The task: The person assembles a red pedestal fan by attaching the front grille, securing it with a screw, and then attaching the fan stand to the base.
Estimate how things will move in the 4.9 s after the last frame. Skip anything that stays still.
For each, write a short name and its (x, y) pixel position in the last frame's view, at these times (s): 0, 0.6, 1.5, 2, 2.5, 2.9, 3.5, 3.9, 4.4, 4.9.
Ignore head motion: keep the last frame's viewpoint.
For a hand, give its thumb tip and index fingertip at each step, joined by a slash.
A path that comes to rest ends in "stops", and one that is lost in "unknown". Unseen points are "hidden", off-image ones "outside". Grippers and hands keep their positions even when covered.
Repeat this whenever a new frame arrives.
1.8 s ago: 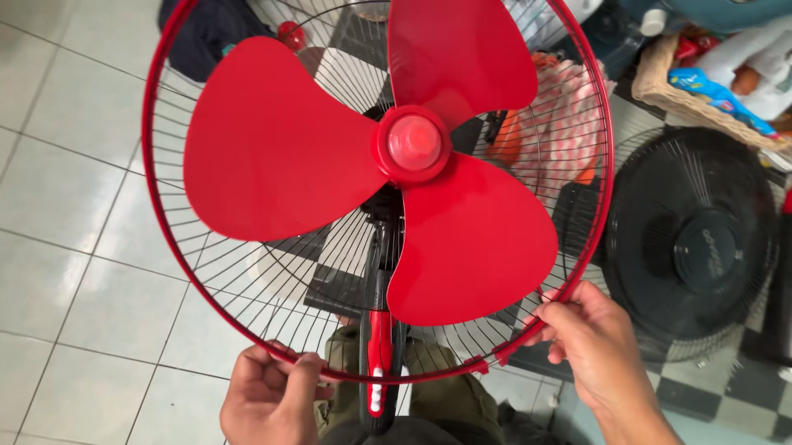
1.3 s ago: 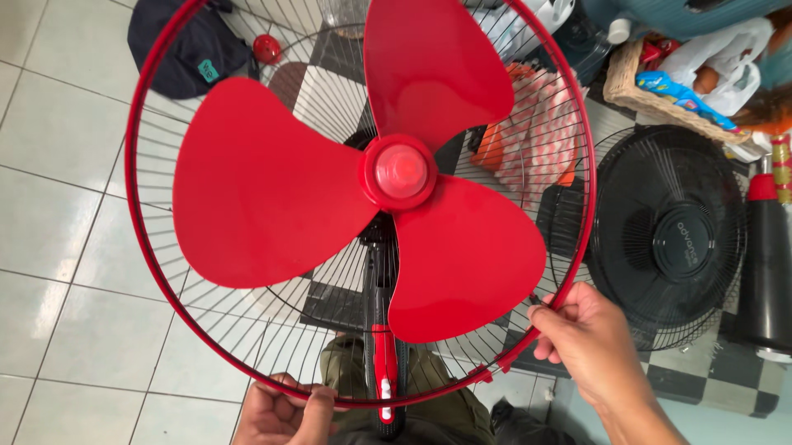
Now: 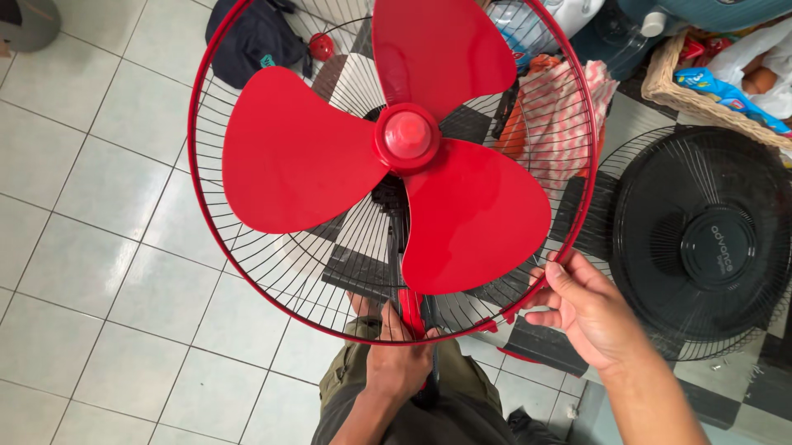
red-bladed fan head with red rim: (406, 138) (404, 142) (401, 138) (406, 140) (411, 137) (415, 147) (400, 141) (399, 151) (402, 162) (403, 162)
left hand: (436, 332)/(384, 303) (298, 298)/(326, 266) (291, 296)/(327, 274) (293, 295)/(327, 273) (294, 293)/(328, 275) (291, 293)/(334, 280) outside outside outside outside
right hand: (557, 265)/(544, 262) (544, 274)/(532, 272) (522, 293)/(507, 291) (514, 303)/(506, 300) (504, 312)/(496, 307) (510, 309)/(501, 314) outside outside outside outside

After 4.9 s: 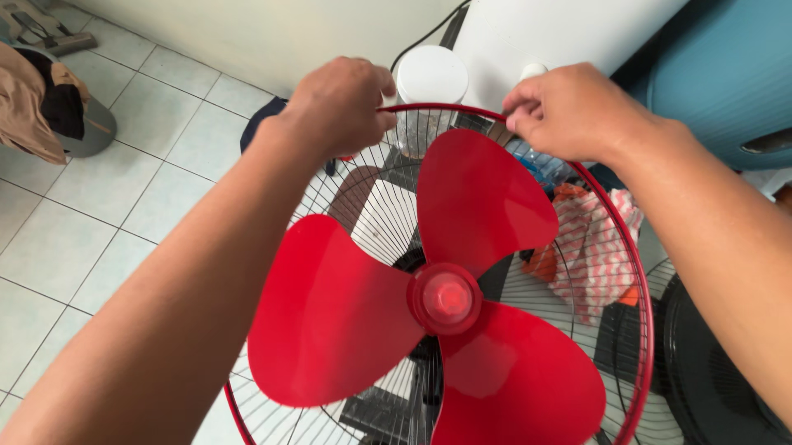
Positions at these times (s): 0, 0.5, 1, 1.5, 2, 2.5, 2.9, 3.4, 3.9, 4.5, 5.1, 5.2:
red-bladed fan head with red rim: (444, 299) (444, 286) (444, 267) (461, 265) (463, 265) (459, 265) (460, 263) (460, 265) (465, 264) (469, 267) (460, 262) (463, 258)
left hand: (391, 114)/(390, 99) outside outside outside outside outside outside outside outside outside/(343, 420) outside/(345, 416) outside/(347, 412)
right hand: (514, 118)/(510, 101) (712, 349)/(702, 365) outside outside outside outside outside outside outside outside outside outside

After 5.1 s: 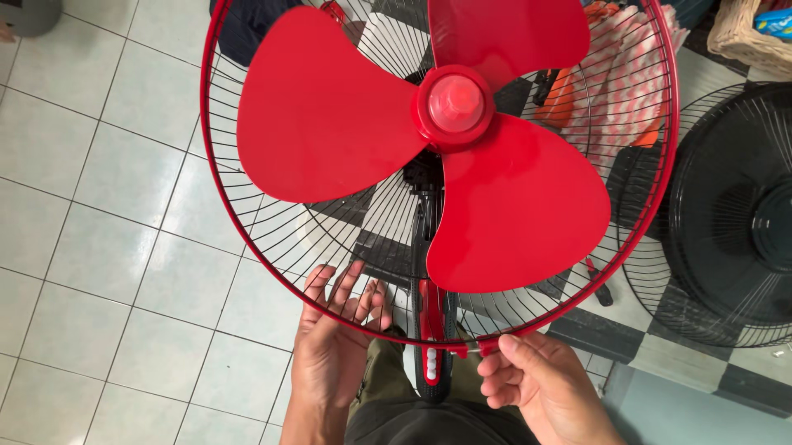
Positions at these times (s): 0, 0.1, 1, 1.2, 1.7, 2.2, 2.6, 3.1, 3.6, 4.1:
red-bladed fan head with red rim: (453, 109) (457, 103) (456, 107) (462, 112) (471, 117) (469, 115) (465, 117) (462, 121) stops
screwdriver with black and red handle: (592, 269) (592, 269) (603, 311) (625, 364) (630, 366) (626, 358) (630, 356) (629, 347) (631, 331) (628, 308)
left hand: (345, 302)/(331, 266) (342, 303)/(334, 263) (468, 366)/(458, 355) (473, 360)/(463, 352) (478, 359)/(476, 353) stops
right hand: (512, 339)/(497, 349) (519, 340)/(501, 351) (608, 325)/(611, 313) (641, 373)/(635, 358) (649, 372)/(640, 358) (645, 364)/(635, 351) (649, 357)/(638, 343) (644, 356)/(640, 335) (668, 336)/(650, 317) (682, 298)/(663, 285)

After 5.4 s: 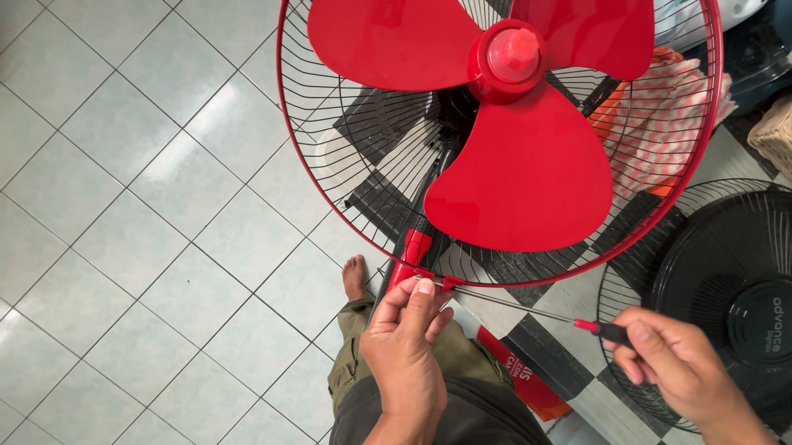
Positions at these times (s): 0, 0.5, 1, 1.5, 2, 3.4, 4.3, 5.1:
red-bladed fan head with red rim: (509, 62) (509, 56) (510, 56) (511, 57) (513, 57) (508, 63) (513, 49) (479, 68)
screwdriver with black and red handle: (569, 321) (565, 319) (561, 313) (562, 309) (563, 310) (563, 314) (560, 321) (561, 274)
left hand: (420, 284)/(425, 280) (416, 282)/(421, 278) (417, 279)/(420, 276) (417, 279)/(420, 276) (419, 279)/(422, 277) (419, 284)/(423, 283) (399, 277)/(410, 269) (558, 304)/(560, 305)
right hand: (630, 325)/(614, 334) (636, 323)/(613, 329) (627, 319)/(606, 325) (630, 331)/(608, 319) (621, 333)/(604, 319) (623, 333)/(605, 322) (577, 356)/(558, 355) (616, 364)/(611, 375)

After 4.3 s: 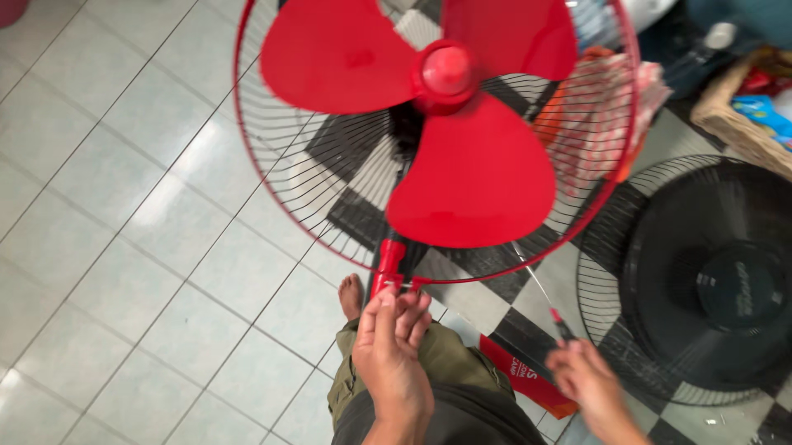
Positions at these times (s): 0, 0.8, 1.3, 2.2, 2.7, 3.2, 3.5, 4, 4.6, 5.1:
red-bladed fan head with red rim: (444, 78) (420, 94) stops
black wire front grille: (739, 288) (739, 288) (739, 288) (780, 338) (643, 240) (422, 91) (433, 83) (434, 83) (432, 90) (424, 54)
screwdriver with black and red handle: (553, 313) (536, 267) (516, 296) stops
left hand: (384, 299)/(394, 290) (541, 297)/(544, 298) (646, 217)/(610, 193) (686, 219)/(656, 218) (330, 207)/(295, 180) (205, 125)/(189, 129) (227, 124)/(209, 124) (248, 131)/(216, 116) (239, 139)/(222, 119) (236, 161)/(245, 153)
right hand: (574, 343)/(557, 346) (610, 345)/(609, 356) (732, 405)/(731, 411) outside (750, 340)/(764, 312) (593, 170)/(613, 166) (602, 161)/(621, 154) (608, 158)/(624, 153) (615, 162)/(631, 149) (435, 188)/(456, 173)

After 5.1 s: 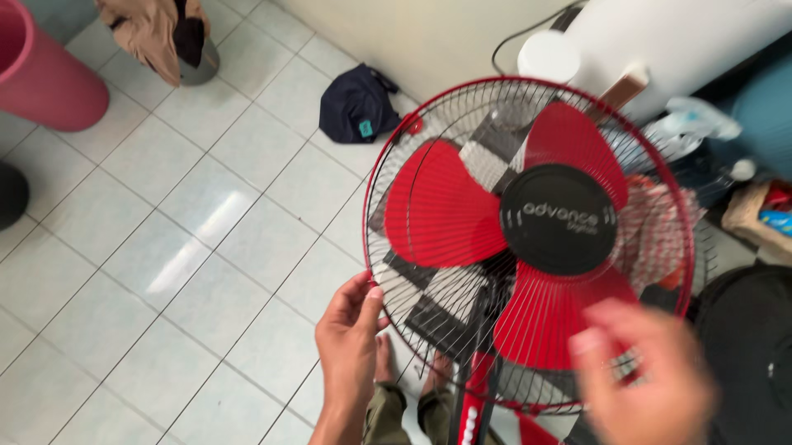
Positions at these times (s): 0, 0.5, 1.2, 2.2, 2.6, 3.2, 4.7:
red-bladed fan head with red rim: (535, 230) (535, 230) (525, 221) (521, 233) (516, 234) (516, 228) (548, 225)
black wire front grille: (558, 220) (551, 201) (552, 204) (550, 223) (545, 221) (549, 210) (571, 210)
left hand: (374, 289)/(370, 276) (417, 345)/(410, 337) (439, 371)/(424, 361) (533, 426)/(527, 414) (537, 427)/(531, 414) (537, 426)/(535, 419) (397, 297)/(387, 281)
right hand: (584, 330)/(604, 319) (494, 384)/(494, 371) (548, 397)/(560, 400) (591, 407)/(597, 400) (591, 401)/(593, 397) (593, 388)/(597, 390) (578, 393)/(587, 391)

